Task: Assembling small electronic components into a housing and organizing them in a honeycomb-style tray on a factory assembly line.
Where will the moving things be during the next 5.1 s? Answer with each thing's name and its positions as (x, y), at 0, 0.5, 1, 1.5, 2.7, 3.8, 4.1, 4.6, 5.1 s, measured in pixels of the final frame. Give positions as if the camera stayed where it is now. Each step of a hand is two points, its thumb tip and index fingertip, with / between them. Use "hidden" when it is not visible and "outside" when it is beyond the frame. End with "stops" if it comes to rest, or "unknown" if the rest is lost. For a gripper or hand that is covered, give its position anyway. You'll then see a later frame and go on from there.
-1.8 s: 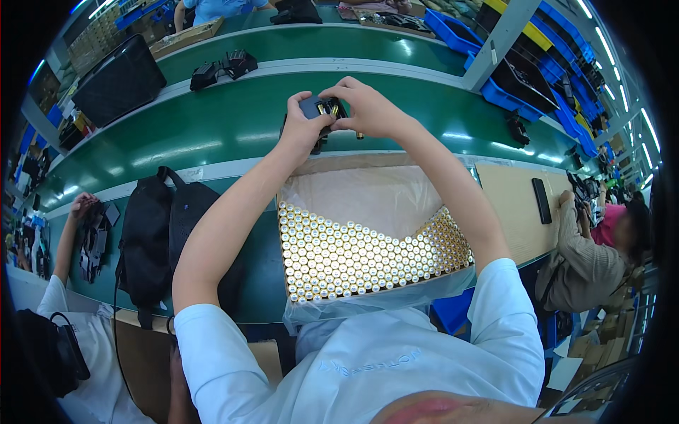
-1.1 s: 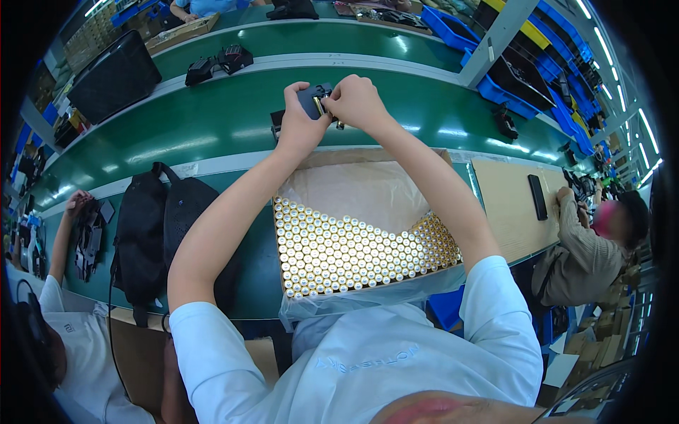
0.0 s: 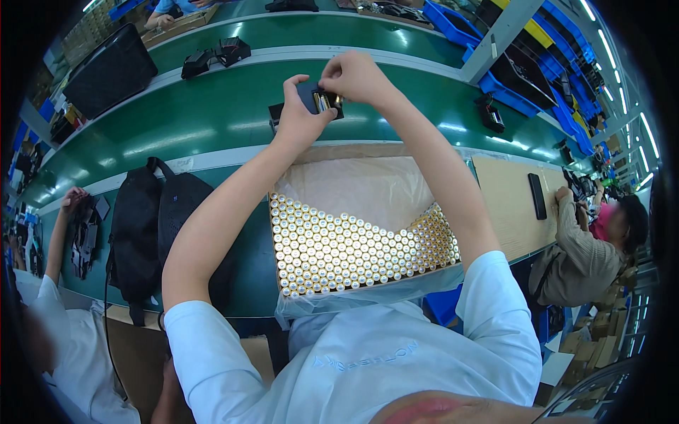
black plastic housing with battery lid: (308, 104) (303, 105) (320, 105) (320, 112) (282, 116) stops
black plastic housing with battery lid: (490, 113) (490, 113) (490, 113) (490, 113) (490, 113) (413, 87) (411, 99) (363, 108) (316, 113)
bunch of gold AA batteries: (325, 102) (321, 102) (314, 105) (299, 111) hidden (194, 128) stops
bunch of gold AA batteries: hidden hidden hidden hidden (390, 197) (449, 144) (451, 116) (352, 88) (315, 98)
left hand: (331, 115)/(305, 79) (325, 113)/(303, 81) (325, 112)/(307, 83) (310, 102)/(296, 80) (312, 100)/(310, 72) (361, 71)/(357, 66) (351, 82)/(339, 75) (330, 71)/(331, 75) (285, 76)/(286, 77)
right hand: (325, 84)/(331, 82) (321, 81)/(319, 71) (327, 94)/(325, 85) (348, 167)/(337, 154) (396, 198)/(400, 195) (440, 138)/(435, 142) (434, 106)/(430, 109) (342, 78)/(351, 89) (306, 89)/(308, 97)

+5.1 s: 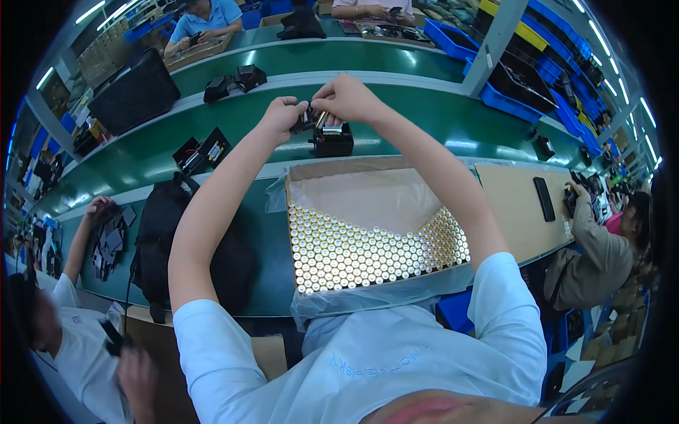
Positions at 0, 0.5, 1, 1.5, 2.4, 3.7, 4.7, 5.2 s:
black plastic housing with battery lid: (326, 131) (299, 137) (296, 136) (290, 141) (225, 148) stops
bunch of gold AA batteries: (324, 119) (308, 126) (304, 115) (281, 122) (223, 143) stops
left hand: (297, 100)/(298, 101) (298, 112)/(294, 103) (305, 114)/(292, 100) (293, 117)/(285, 97) (339, 168)/(333, 154) (330, 178)/(331, 161) (318, 177)/(328, 157) (318, 176)/(328, 156)
right hand: (316, 111)/(319, 118) (312, 122)/(304, 119) (297, 96)/(294, 92) (301, 107)/(297, 111) (405, 220)/(391, 209) (385, 236)/(381, 233) (409, 237)/(393, 229) (390, 245)/(377, 237)

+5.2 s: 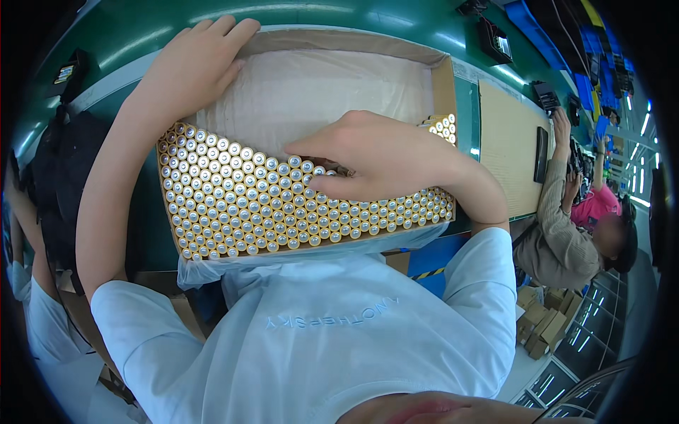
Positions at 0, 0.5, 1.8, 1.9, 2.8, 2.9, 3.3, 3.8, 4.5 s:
black plastic housing with battery lid: (494, 40) (494, 40) (494, 40) (494, 40) (494, 40) (494, 40) outside (475, 22) (444, 28)
bunch of gold AA batteries: hidden hidden (299, 141) (299, 141) (394, 57) (432, 76) (403, 65) (380, 0) outside
left hand: (230, 56)/(247, 26) (229, 64)/(246, 32) (238, 64)/(241, 32) (238, 64)/(239, 32) outside outside outside outside outside
right hand: (326, 180)/(308, 160) (311, 175)/(315, 163) (295, 132)/(295, 132) (295, 132)/(295, 131) (397, 53)/(384, 51) (432, 65)/(415, 61) (410, 53)/(399, 52) outside outside

